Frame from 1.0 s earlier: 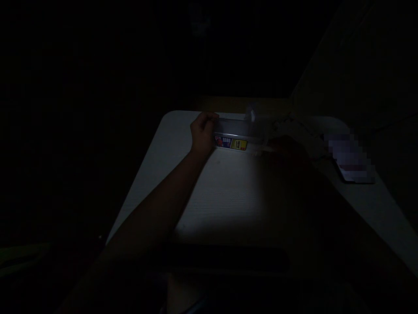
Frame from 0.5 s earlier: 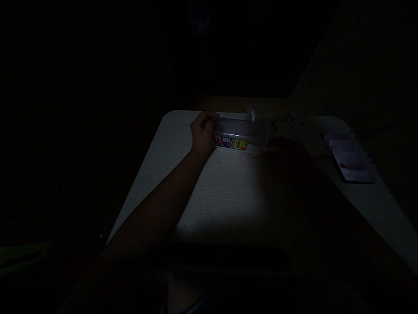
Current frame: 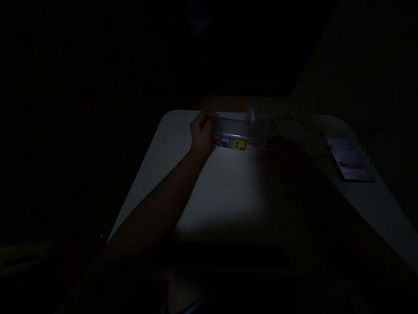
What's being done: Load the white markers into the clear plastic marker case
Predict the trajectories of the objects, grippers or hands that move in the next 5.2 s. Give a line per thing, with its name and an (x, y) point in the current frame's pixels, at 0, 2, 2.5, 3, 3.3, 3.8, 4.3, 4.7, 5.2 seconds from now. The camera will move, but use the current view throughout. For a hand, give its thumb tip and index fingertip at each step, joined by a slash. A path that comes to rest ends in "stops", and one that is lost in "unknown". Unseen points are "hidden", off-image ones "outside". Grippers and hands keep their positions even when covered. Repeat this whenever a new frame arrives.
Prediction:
white marker: hidden (279, 154) (274, 162) (276, 158) (273, 154) (269, 153) hidden hidden hidden

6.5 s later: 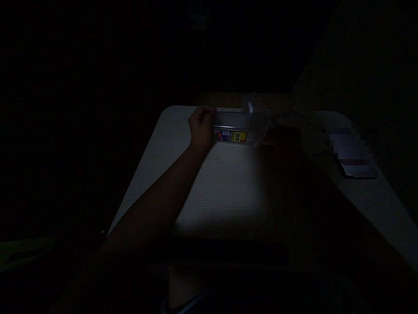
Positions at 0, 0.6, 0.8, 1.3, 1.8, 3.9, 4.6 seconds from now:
white marker: (269, 142) (268, 144) (266, 143) (263, 143) (255, 144) hidden hidden

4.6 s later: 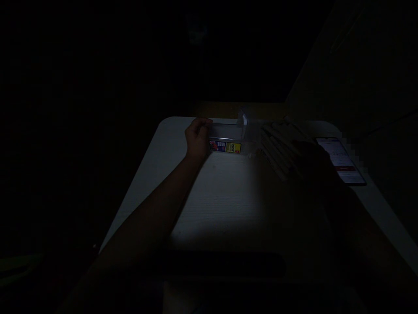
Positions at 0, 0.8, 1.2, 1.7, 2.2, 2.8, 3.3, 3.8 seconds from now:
clear plastic marker case: (231, 139) (232, 138) (231, 138) (231, 137) (231, 137) (229, 131) (230, 120) (236, 114)
left hand: (208, 126)/(211, 125) (207, 127)/(212, 125) (208, 126)/(212, 125) (207, 126)/(211, 125) (207, 126)/(211, 125) (206, 121)/(209, 122) (235, 149)/(219, 111) (234, 144)/(217, 120)

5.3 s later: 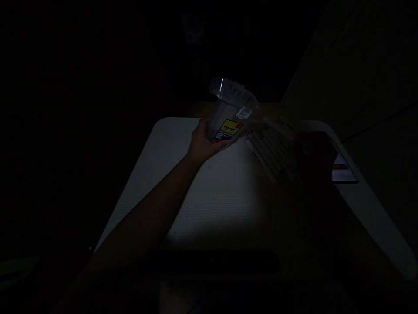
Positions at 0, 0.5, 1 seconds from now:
white marker with yellow end: (285, 133) (282, 131) (277, 127)

